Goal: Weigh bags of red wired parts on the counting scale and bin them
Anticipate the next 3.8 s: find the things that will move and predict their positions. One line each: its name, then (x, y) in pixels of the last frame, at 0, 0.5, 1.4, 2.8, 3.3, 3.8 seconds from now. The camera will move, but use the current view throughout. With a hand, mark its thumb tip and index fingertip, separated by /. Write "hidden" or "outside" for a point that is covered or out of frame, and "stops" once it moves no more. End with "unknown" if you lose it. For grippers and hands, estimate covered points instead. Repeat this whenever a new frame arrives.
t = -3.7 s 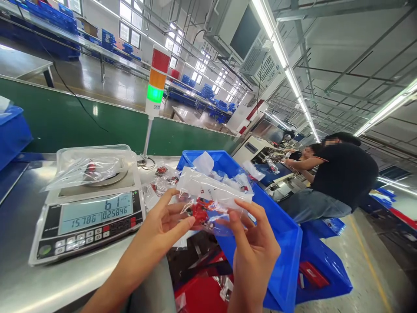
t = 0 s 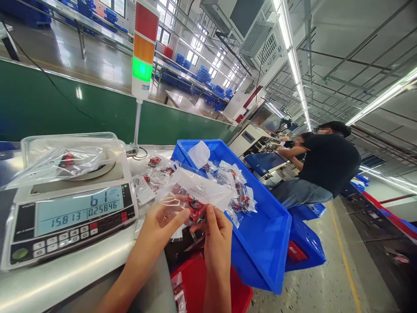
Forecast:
clear bag of red wired parts: (192, 200) (191, 196) (186, 196) (209, 251) (195, 276) (187, 290)
left hand: (190, 205)/(188, 200) (190, 214)/(182, 200) (186, 209)/(179, 200) (196, 250)/(197, 252) (186, 291)/(182, 292) (175, 285)/(170, 292)
right hand: (207, 203)/(193, 209) (190, 211)/(191, 210) (197, 211)/(191, 207) (234, 274)/(223, 240) unknown

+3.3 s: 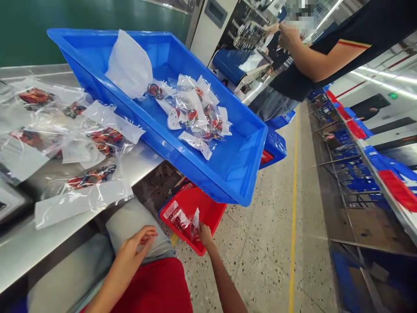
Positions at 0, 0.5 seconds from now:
left hand: (158, 237)/(158, 235) (146, 236)/(147, 239)

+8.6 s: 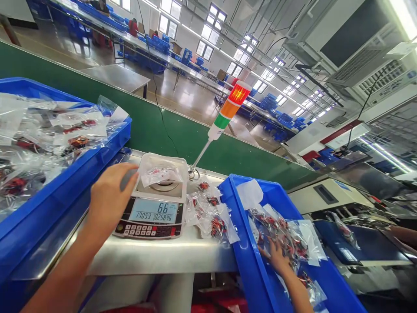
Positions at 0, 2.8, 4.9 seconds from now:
clear bag of red wired parts: hidden (276, 235) (162, 171)
left hand: (134, 171)/(138, 167) (172, 173)/(173, 177) unknown
right hand: (260, 239)/(265, 235) (292, 237)/(295, 238) (266, 261)/(268, 255)

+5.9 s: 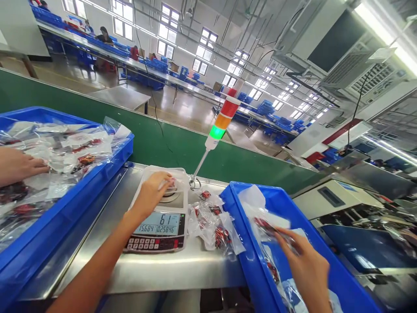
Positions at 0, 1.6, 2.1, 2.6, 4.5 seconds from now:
clear bag of red wired parts: (268, 226) (165, 186) (158, 162) (79, 161) hidden
clear bag of red wired parts: hidden hidden (208, 183) (161, 188) (161, 188)
left hand: (169, 180)/(169, 182) (156, 198)/(161, 193) (143, 150)/(142, 153) (96, 176)/(108, 173) unknown

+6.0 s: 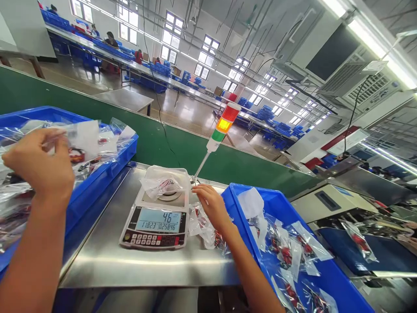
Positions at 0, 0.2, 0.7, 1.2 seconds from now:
clear bag of red wired parts: (161, 186) (161, 186) (161, 186) (166, 177)
right hand: (199, 193)/(190, 193) (248, 218)/(245, 215) (277, 285)/(273, 280) (267, 193)/(267, 196)

